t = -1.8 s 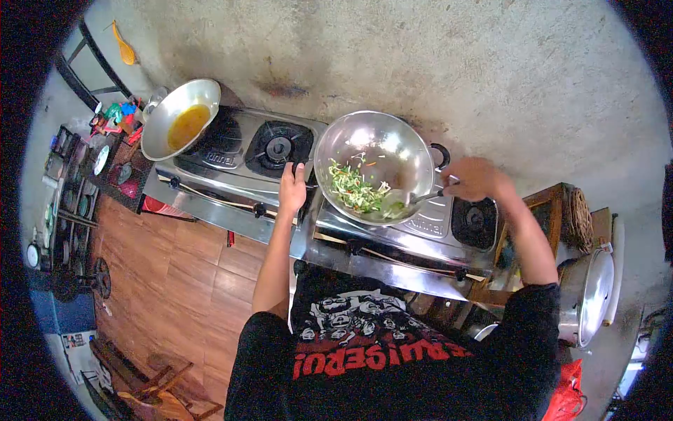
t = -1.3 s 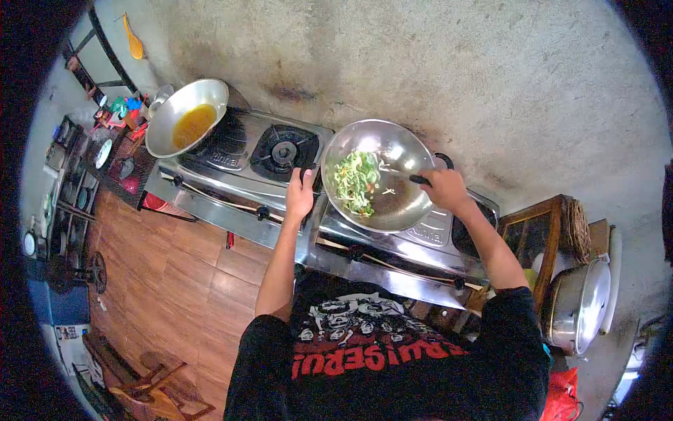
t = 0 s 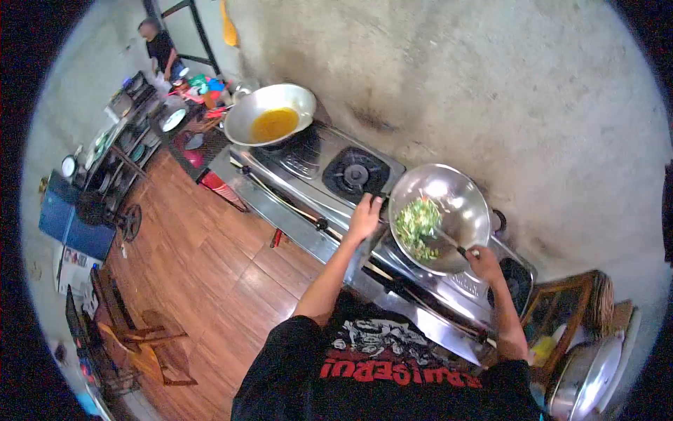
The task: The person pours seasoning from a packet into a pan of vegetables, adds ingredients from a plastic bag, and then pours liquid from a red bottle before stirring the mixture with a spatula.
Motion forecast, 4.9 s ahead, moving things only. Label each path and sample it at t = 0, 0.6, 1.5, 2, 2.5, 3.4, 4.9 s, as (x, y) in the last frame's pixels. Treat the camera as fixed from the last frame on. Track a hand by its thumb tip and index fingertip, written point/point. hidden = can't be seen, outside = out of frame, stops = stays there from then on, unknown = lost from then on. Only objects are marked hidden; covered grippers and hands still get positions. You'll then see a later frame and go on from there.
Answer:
metal spatula with black handle: (449, 240) (459, 225) (450, 231) (468, 242) (458, 240) (482, 224) (466, 204)
right hand: (467, 256)/(469, 251) (479, 245)/(477, 232) (471, 251)/(469, 237) (493, 258)/(492, 247) (473, 259)/(472, 253) (510, 235)/(509, 232) (501, 210)/(498, 205)

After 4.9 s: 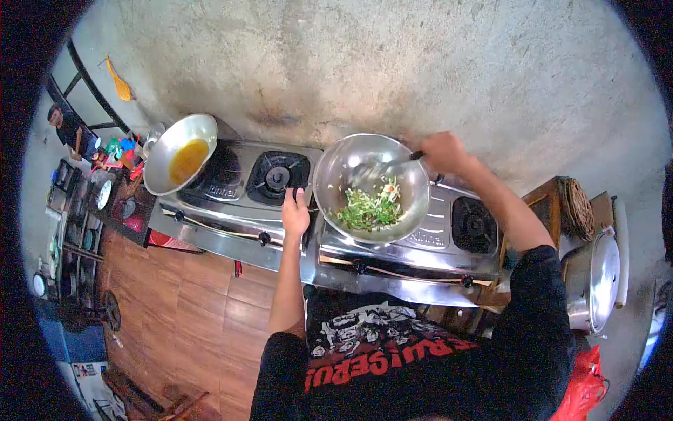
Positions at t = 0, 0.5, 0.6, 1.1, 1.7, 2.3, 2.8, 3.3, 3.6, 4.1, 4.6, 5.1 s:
metal spatula with black handle: (390, 164) (405, 178) (414, 164) (384, 159) (400, 198) (407, 219) (399, 204) (400, 177) (400, 195) (404, 159) (375, 168) (399, 146)
right hand: (428, 157)/(424, 153) (433, 189)/(436, 184) (442, 172)/(446, 170) (419, 167)/(410, 161) (441, 201)/(428, 193) (433, 215)/(431, 212) (423, 205)/(426, 201) (424, 185)/(422, 179) (423, 202)/(426, 197) (419, 146)/(422, 147) (398, 155)/(401, 154) (424, 147)/(425, 145)

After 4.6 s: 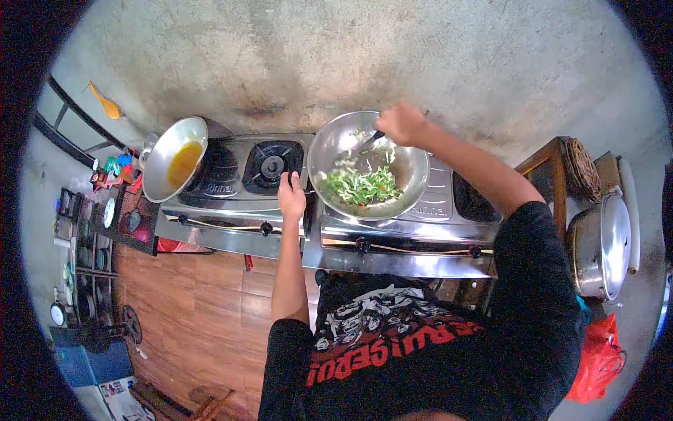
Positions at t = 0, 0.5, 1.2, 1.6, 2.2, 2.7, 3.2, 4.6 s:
metal spatula with black handle: (364, 144) (387, 119) (388, 180) (389, 164) (397, 165) (409, 191) hidden hidden
left hand: (294, 172)/(286, 171) (295, 171)/(289, 171) (295, 176)/(290, 177) (297, 178)/(289, 180) (298, 177)/(294, 178) (286, 188)/(286, 189) outside outside
right hand: (386, 127)/(388, 126) (412, 117)/(414, 115) (412, 182)/(413, 174) (421, 172)/(412, 163) (431, 185)/(421, 169) (425, 226)/(432, 214) (394, 407)/(400, 389) outside

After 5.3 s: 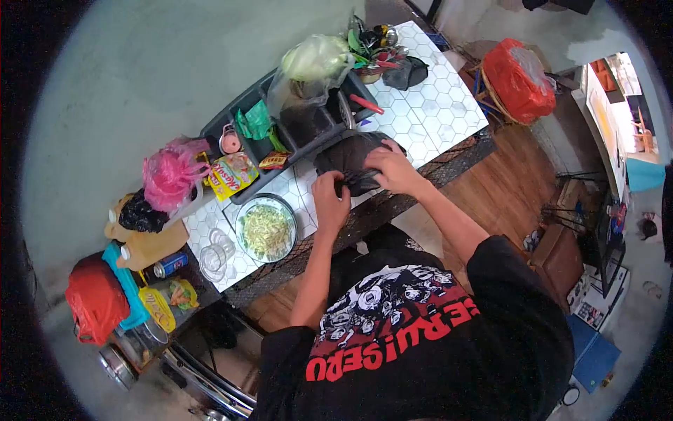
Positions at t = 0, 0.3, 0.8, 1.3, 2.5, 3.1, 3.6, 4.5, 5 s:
black plastic bag of vegetables: (355, 161) (353, 168) (360, 172) (359, 174) (367, 177) (369, 174) (381, 182) stops
left hand: (343, 188)/(340, 173) (320, 193)/(314, 187) (327, 182)/(317, 180) (317, 204)/(307, 198) (337, 195)/(306, 160) (335, 194)/(304, 162) (350, 215)/(319, 184) (350, 203)/(317, 172) (354, 193)/(321, 162)
right hand: (380, 178)/(367, 168) (409, 145)/(403, 147) (377, 184)/(371, 176) (350, 200)/(345, 194) (361, 164)/(343, 157) (358, 163)/(353, 156) (371, 174)/(364, 165) (391, 187)/(376, 171) (393, 175)/(387, 168)

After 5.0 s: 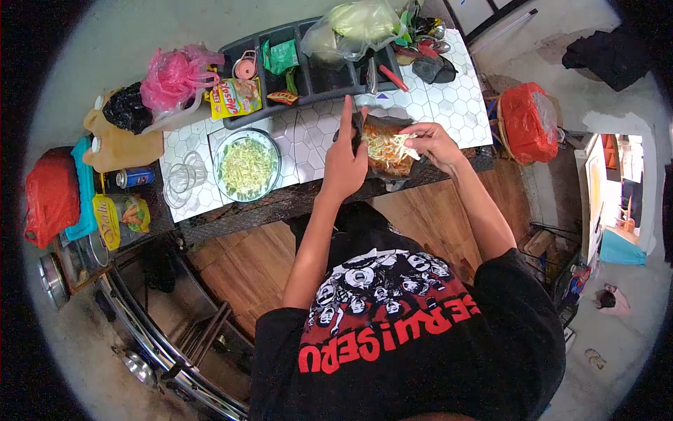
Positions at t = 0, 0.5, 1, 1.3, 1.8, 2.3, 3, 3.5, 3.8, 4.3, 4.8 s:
black plastic bag of vegetables: (387, 145) (389, 153) (374, 157) (374, 157) (374, 157) (374, 157) (374, 157) (374, 157) (374, 157) (374, 157) (393, 155)
handful of bean sprouts: (404, 145) (432, 146) (224, 278) (153, 365) (135, 392) (138, 373) (141, 376) hidden hidden hidden hidden
left hand: (364, 144)/(346, 101) (367, 153)/(344, 118) (182, 271)/(193, 254) (150, 365)/(140, 355) (150, 393)/(141, 386) (172, 392)/(166, 386) (174, 399)/(172, 397) (144, 374)/(147, 375) (149, 346)/(156, 353) (237, 309)/(238, 315) (371, 165)/(348, 152)
right hand: (405, 143)/(401, 135) (436, 143)/(429, 131) (215, 284)/(206, 265) (149, 363)/(146, 359) (132, 390)/(132, 389) (135, 373)/(135, 374) (135, 374)/(135, 373) (124, 358)/(126, 357) (170, 345)/(177, 349) (319, 316)/(316, 314) (398, 155)/(395, 143)

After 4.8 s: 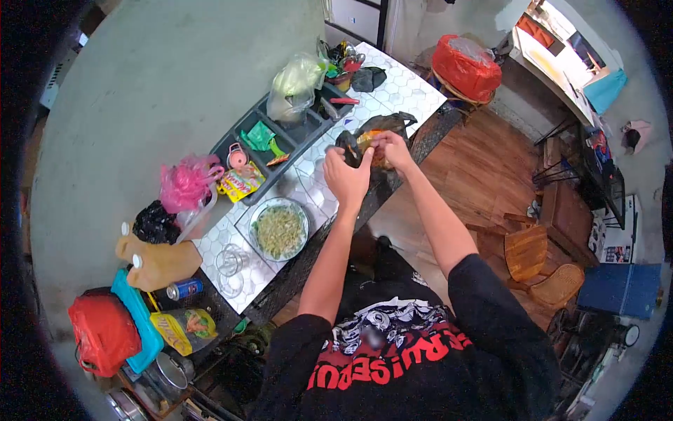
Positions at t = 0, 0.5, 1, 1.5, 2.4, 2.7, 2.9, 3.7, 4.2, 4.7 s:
black plastic bag of vegetables: (376, 142) (371, 158) (365, 159) (362, 170) (356, 161) (356, 159) (358, 160) (336, 241) stops
handful of bean sprouts: hidden hidden hidden (365, 175) (369, 154) (376, 147) (382, 139) outside outside hidden
left hand: (364, 149)/(343, 152) (365, 137)/(362, 123) (348, 149)/(338, 136) (349, 171)/(335, 162) (347, 168)/(330, 158) (350, 160)/(334, 157) (345, 167)/(334, 167) outside outside outside
right hand: (381, 144)/(374, 137) (374, 166)/(374, 162) (379, 146)/(379, 146) (374, 175)/(368, 169) (373, 150)/(368, 146) (382, 144)/(373, 140) (386, 139)/(375, 135) outside outside outside

